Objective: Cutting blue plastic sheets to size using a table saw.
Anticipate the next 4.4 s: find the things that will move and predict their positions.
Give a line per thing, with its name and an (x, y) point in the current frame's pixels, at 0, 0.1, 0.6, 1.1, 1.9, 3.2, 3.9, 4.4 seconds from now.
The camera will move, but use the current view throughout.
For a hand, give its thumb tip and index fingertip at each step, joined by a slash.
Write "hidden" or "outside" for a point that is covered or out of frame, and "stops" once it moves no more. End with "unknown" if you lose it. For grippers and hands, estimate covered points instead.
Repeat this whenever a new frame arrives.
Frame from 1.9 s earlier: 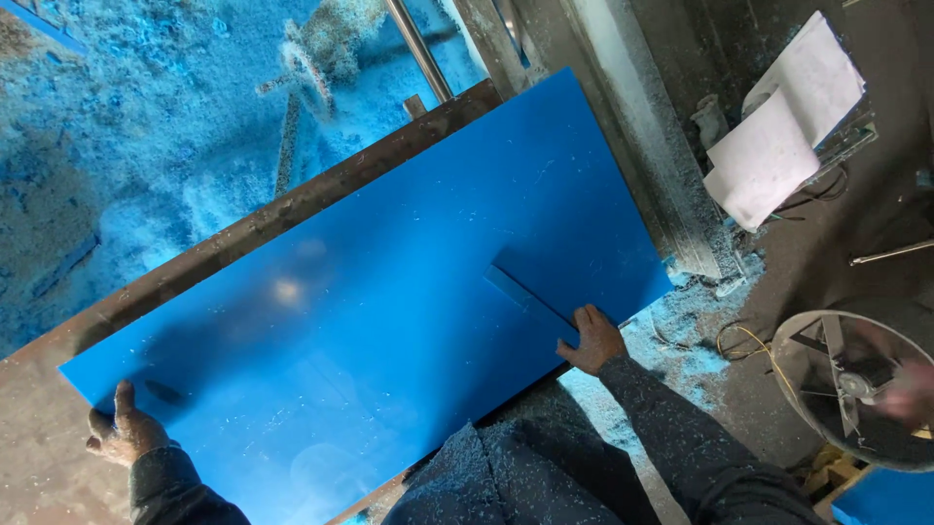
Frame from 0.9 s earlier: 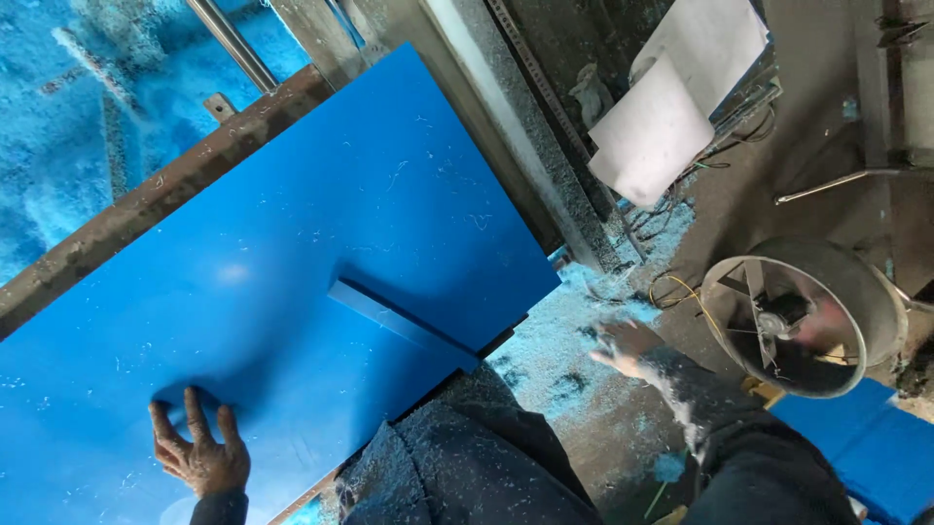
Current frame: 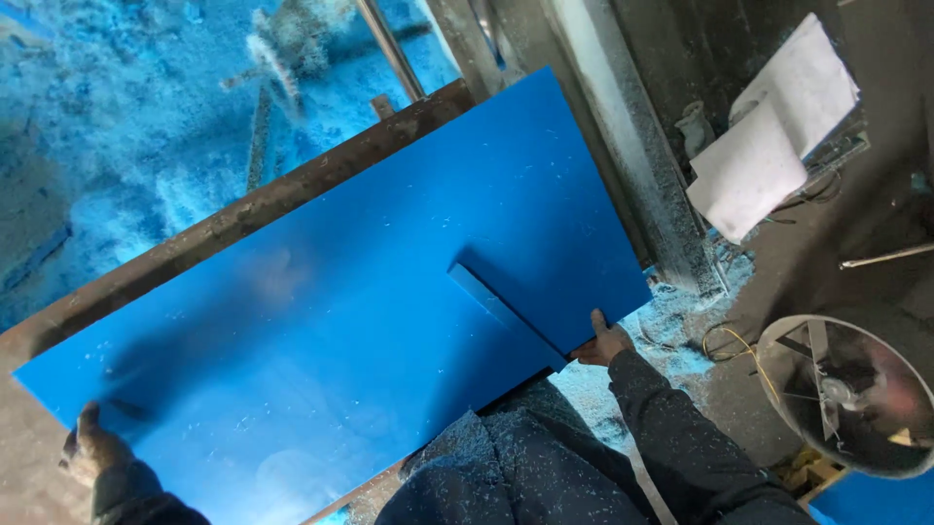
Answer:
large blue plastic sheet: (343, 306) (350, 303) (361, 299) (357, 302) (374, 269) (445, 251) (426, 260) (419, 262)
blue push stick: (508, 316) (508, 316) (508, 316) (508, 316) (560, 303) (853, 324) (828, 315) (824, 312)
metal sliding saw table: (32, 459) (32, 459) (32, 459) (32, 459) (32, 459) (338, 522) (303, 502) (305, 504)
left hand: (97, 405)/(92, 406) (104, 399)/(94, 404) (120, 400)/(111, 408) (111, 418)/(115, 400) (369, 334)/(313, 317) (536, 358)/(514, 290) (539, 348)/(512, 284) (533, 347)/(509, 281)
right hand: (595, 311)/(592, 317) (597, 309)/(592, 317) (606, 296)/(596, 306) (607, 305)/(607, 309) (540, 328)/(559, 303) (723, 345)/(716, 365) (725, 341)/(718, 361) (721, 336)/(717, 358)

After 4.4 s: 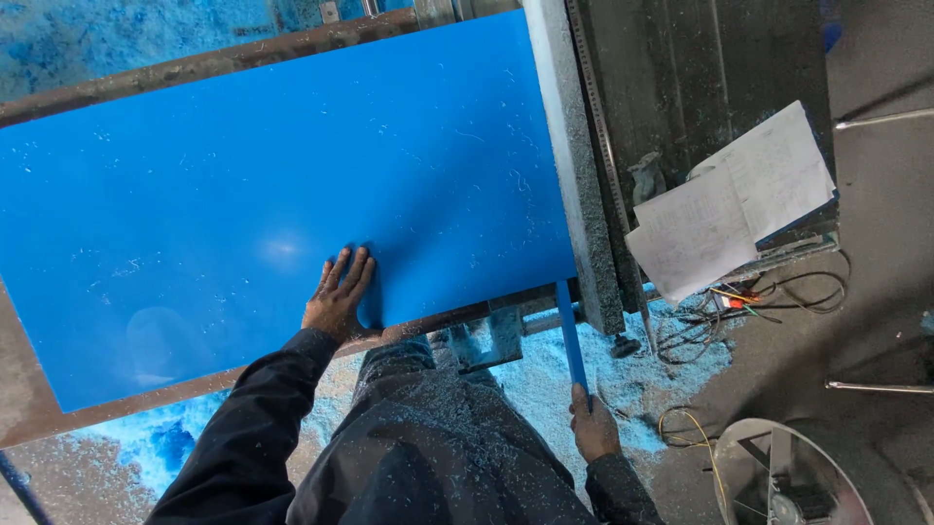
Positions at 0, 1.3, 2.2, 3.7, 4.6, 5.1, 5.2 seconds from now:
large blue plastic sheet: (280, 211) (269, 155) (253, 120) (236, 33) outside outside outside
blue push stick: (572, 343) (561, 301) (547, 258) (535, 180) (521, 103) outside outside
metal sliding saw table: (20, 394) (20, 359) (69, 322) (70, 233) (61, 153) (6, 122) outside
left hand: (382, 338)/(372, 262) (364, 297)/(357, 212) (343, 259)/(330, 166) (313, 181)/(298, 75) (300, 106)/outside (300, 76)/outside (300, 67)/outside
right hand: (576, 388)/(573, 414) (564, 344)/(561, 371) (549, 297)/(550, 329) (533, 217)/(537, 252) (521, 135)/(531, 183) outside/(470, 43) (414, 6)/(426, 48)

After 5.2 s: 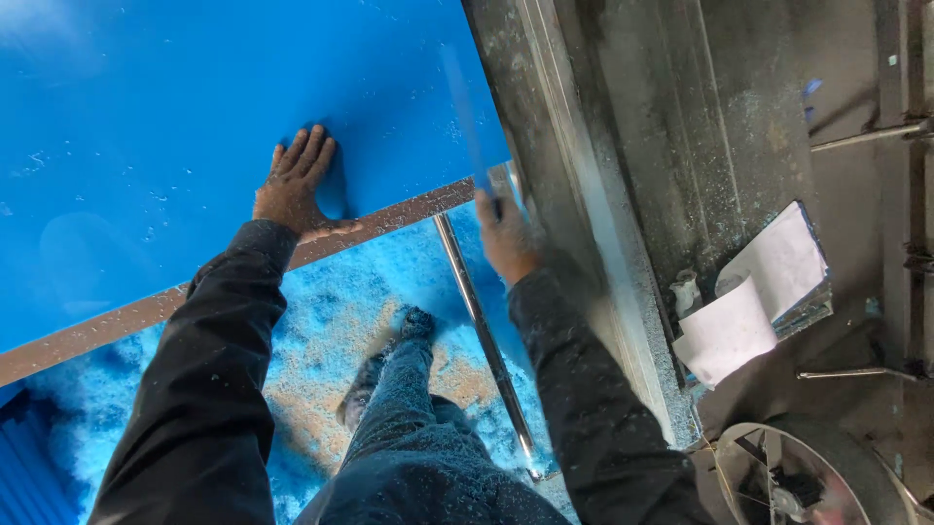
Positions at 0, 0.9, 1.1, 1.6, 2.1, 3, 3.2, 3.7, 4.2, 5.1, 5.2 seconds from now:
large blue plastic sheet: (212, 109) (188, 100) (201, 97) (204, 80) (198, 138) (319, 295) (336, 318) (312, 370) (332, 394) (389, 410) (388, 408)
blue push stick: (467, 124) (305, 183) (305, 183) (305, 183) (305, 183) (472, 342) (515, 379) (528, 429) (530, 464) (595, 478) (596, 483)
metal sliding saw table: (58, 346) outside outside outside outside outside outside outside outside stops
cut blue plastic strip: (550, 42) outside outside hidden hidden hidden hidden hidden hidden hidden hidden
left hand: (357, 237)/(332, 142) (173, 44)/(141, 1) outside outside outside (260, 164)/(246, 169) (281, 197)/(269, 194) (289, 302)/(255, 260) (151, 445)/(106, 442) (163, 453)/(145, 459) (171, 450)/(140, 459)
right hand: (481, 198)/(483, 216) (292, 219)/(293, 240) (282, 215)/(305, 232) (288, 227)/(319, 232) (287, 293)/(308, 292) (458, 402)/(478, 369) (512, 426)/(531, 403) (517, 460)/(523, 464) (517, 476)/(532, 468) (561, 462)/(578, 463) (560, 465)/(573, 464)

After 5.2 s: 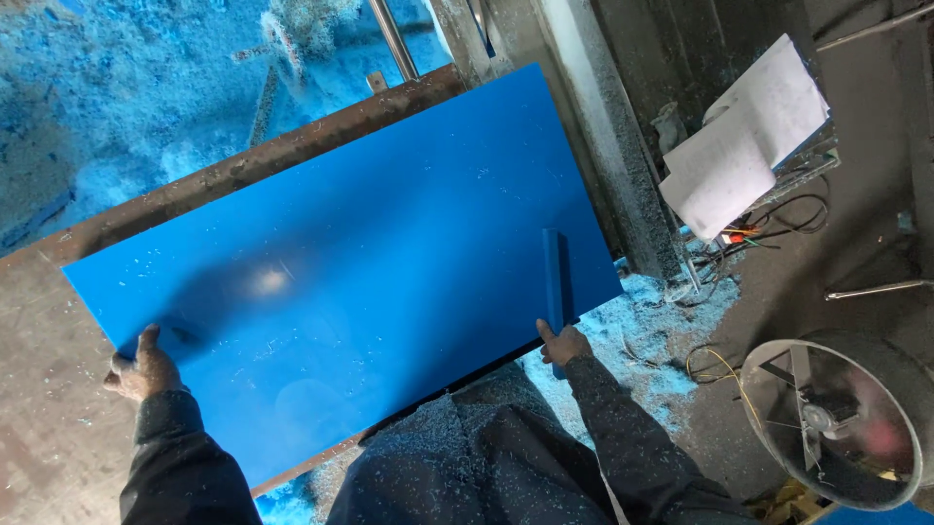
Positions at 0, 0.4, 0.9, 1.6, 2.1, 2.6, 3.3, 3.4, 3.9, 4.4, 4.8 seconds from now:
large blue plastic sheet: (360, 280) (339, 275) (329, 255) (342, 277) (345, 268) (346, 269) (366, 250) (367, 240) (394, 221) (404, 230) (403, 231)
blue push stick: (553, 284) (485, 238) (485, 238) (485, 238) (485, 238) (485, 238) (485, 238) (513, 220) (650, 283) (764, 331) (766, 322)
metal sliding saw table: (58, 408) (58, 408) (58, 408) (58, 408) (58, 408) (58, 408) (58, 408) (58, 408) (58, 408) (250, 442) (251, 446)
left hand: (152, 326)/(127, 342) (399, 296)/(336, 262) (410, 293)/(339, 259) (129, 341)/(115, 367) (132, 331)/(131, 333) (133, 326)/(133, 333) (206, 311)/(141, 334) (261, 303)/(200, 305) (490, 339)/(454, 275) (493, 325)/(462, 271) (498, 339)/(463, 276)
right hand: (538, 320)/(556, 328) (513, 219)/(531, 199) (573, 190)/(571, 175) (586, 303)/(585, 309) (587, 299)/(586, 307) (585, 297)/(581, 304) (534, 299)/(557, 285) (495, 299)/(530, 270) (600, 319)/(592, 331) (688, 357)/(676, 376) (690, 352)/(680, 371)

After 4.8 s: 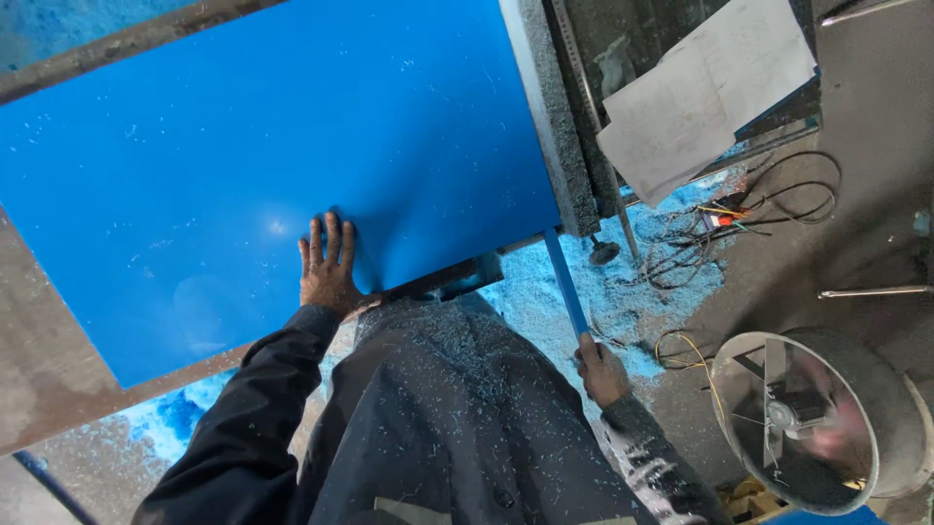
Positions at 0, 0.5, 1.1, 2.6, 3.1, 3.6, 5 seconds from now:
large blue plastic sheet: (274, 168) (282, 171) (274, 170) (254, 152) (243, 138) (238, 120) (204, 55)
blue push stick: (568, 289) (568, 280) (562, 269) (528, 240) (513, 218) (500, 187) (439, 72)
metal sliding saw table: (41, 365) (56, 370) (59, 372) (20, 319) (22, 313) (21, 311) (65, 278)
left hand: (382, 300)/(344, 226) (376, 303)/(344, 225) (378, 297)/(345, 222) (372, 281)/(337, 203) (364, 269)/(331, 187) (356, 251)/(320, 167) (321, 195)/(279, 96)
right hand: (583, 337)/(576, 357) (581, 337)/(576, 359) (576, 323)/(573, 349) (571, 304)/(567, 332) (563, 287)/(560, 317) (559, 267)/(556, 298) (531, 206)/(534, 239)

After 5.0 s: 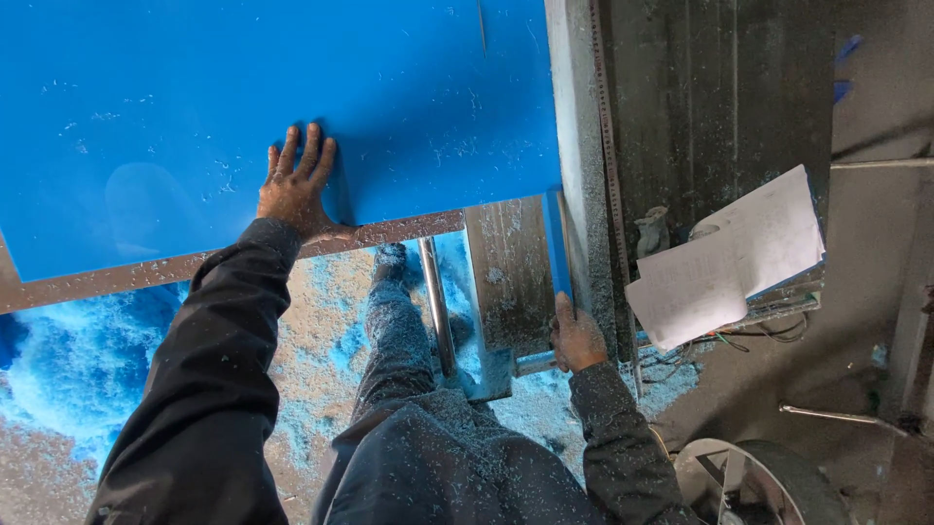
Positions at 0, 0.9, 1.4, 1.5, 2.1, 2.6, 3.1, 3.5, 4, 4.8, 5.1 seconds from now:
large blue plastic sheet: (270, 95) (249, 40) (235, 10) (235, 2) outside outside outside outside outside outside (226, 65)
blue push stick: (558, 251) (552, 196) (545, 165) (545, 158) (541, 96) outside (399, 80) (354, 84) (311, 131) (297, 116) (366, 187)
metal sliding saw table: (66, 287) (68, 209) (69, 182) (68, 174) (56, 127) (18, 75) outside outside outside outside outside
left hand: (352, 241)/(332, 140) (336, 184)/(313, 72) (325, 157)/(300, 41) (322, 151)/(297, 34) (315, 113)/outside (305, 89)/outside (315, 84)/(277, 6) (286, 77)/(279, 33) outside outside outside
right hand: (561, 298)/(555, 327) (555, 243)/(549, 276) (549, 214)/(544, 248) (548, 208)/(543, 242) (550, 141)/(543, 185) (543, 36)/(529, 89) (394, 136)/(394, 154) (319, 125)/(337, 132) (253, 149)/(278, 170) (258, 159)/(321, 176) (360, 235)/(406, 231)

